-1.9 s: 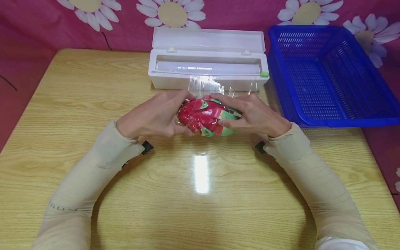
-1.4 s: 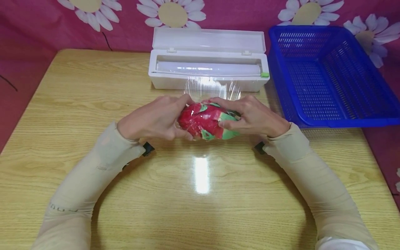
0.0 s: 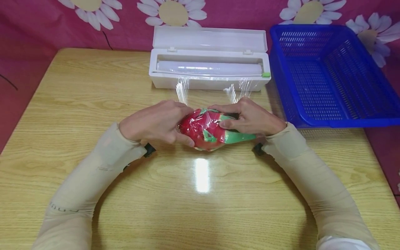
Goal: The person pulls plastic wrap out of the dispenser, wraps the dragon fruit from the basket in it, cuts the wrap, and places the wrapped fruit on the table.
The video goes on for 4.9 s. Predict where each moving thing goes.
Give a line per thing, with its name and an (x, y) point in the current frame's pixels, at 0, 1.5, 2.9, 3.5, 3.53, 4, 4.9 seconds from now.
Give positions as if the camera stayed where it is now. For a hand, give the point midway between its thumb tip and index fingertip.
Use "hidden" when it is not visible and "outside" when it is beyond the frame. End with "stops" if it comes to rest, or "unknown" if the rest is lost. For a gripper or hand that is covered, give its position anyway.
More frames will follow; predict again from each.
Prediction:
red and green dragon fruit: (208, 129) (206, 130) (209, 125) (207, 120) (207, 120) (205, 118) (202, 115)
clear plastic wrap sheet: (211, 93) (210, 94) (210, 90) (209, 87) (209, 88) (209, 86) (208, 84)
left hand: (199, 130) (196, 125) (206, 126) (204, 121) (204, 120) (203, 116) (205, 111)

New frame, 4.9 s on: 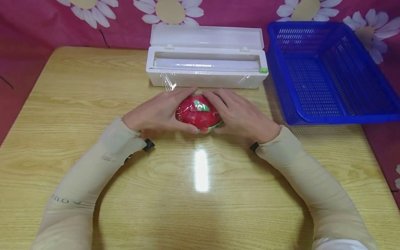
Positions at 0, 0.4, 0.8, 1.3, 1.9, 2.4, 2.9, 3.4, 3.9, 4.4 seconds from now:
red and green dragon fruit: (200, 113) (201, 111) (205, 110) (204, 108) (205, 108) (204, 111) (204, 115) (204, 119) (203, 123) (202, 127)
left hand: (203, 110) (202, 107) (206, 113) (205, 110) (206, 108) (206, 109) (206, 113) (204, 117) (202, 121) (201, 124)
right hand: (209, 114) (210, 113) (212, 110) (212, 109) (211, 110) (211, 111) (212, 114) (212, 117) (210, 120) (209, 123)

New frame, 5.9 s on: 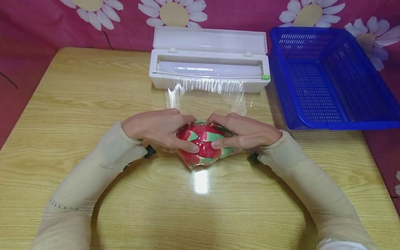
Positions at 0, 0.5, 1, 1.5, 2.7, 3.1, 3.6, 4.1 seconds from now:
red and green dragon fruit: (202, 144) (203, 145) (203, 141) (202, 140) (204, 131) (205, 130) (206, 127) (206, 124)
clear plastic wrap sheet: (207, 99) (207, 99) (207, 98) (206, 97) (207, 93) (207, 91) stops
left hand: (199, 140) (199, 140) (199, 137) (198, 139) (202, 121) (208, 132) (207, 132) (206, 129)
right hand: (210, 138) (210, 139) (210, 137) (208, 135) (212, 123) (212, 121) (213, 118) (215, 115)

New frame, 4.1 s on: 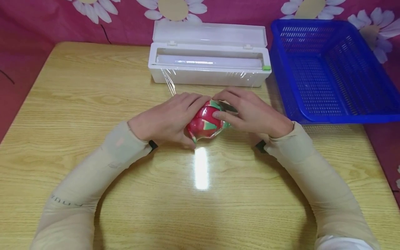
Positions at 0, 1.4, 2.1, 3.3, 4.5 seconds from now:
red and green dragon fruit: (206, 119) (202, 109) (201, 107) (204, 105) (202, 108)
left hand: (206, 125) (203, 110) (205, 107) (204, 104) (202, 109)

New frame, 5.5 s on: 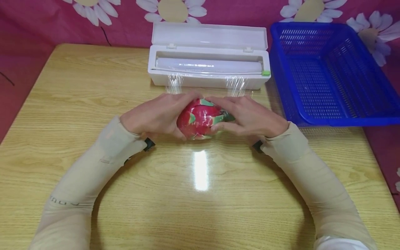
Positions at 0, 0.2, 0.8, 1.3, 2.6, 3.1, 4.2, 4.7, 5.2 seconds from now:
red and green dragon fruit: (201, 119) (201, 121) (202, 128) (202, 134) (203, 134) (203, 132) (201, 122) (202, 120) (203, 117)
left hand: (200, 121) (199, 123) (198, 130) (197, 137) (199, 136) (200, 132) (200, 121) (201, 115) (205, 114)
right hand: (210, 116) (210, 118) (210, 122) (209, 128) (209, 128) (210, 126) (211, 112) (214, 110) (213, 105)

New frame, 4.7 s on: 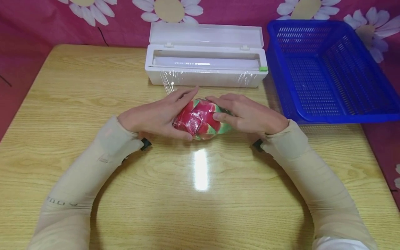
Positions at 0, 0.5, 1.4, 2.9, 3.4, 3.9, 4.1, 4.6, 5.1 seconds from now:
red and green dragon fruit: (200, 119) (201, 116) (201, 110) (205, 108) stops
left hand: (200, 114) (203, 113) (199, 103) (186, 87) (185, 86) (183, 79) (181, 76) (175, 74) (188, 63)
right hand: (212, 109) (211, 104) (216, 95) (258, 71) (258, 71) (256, 69) (254, 70) stops

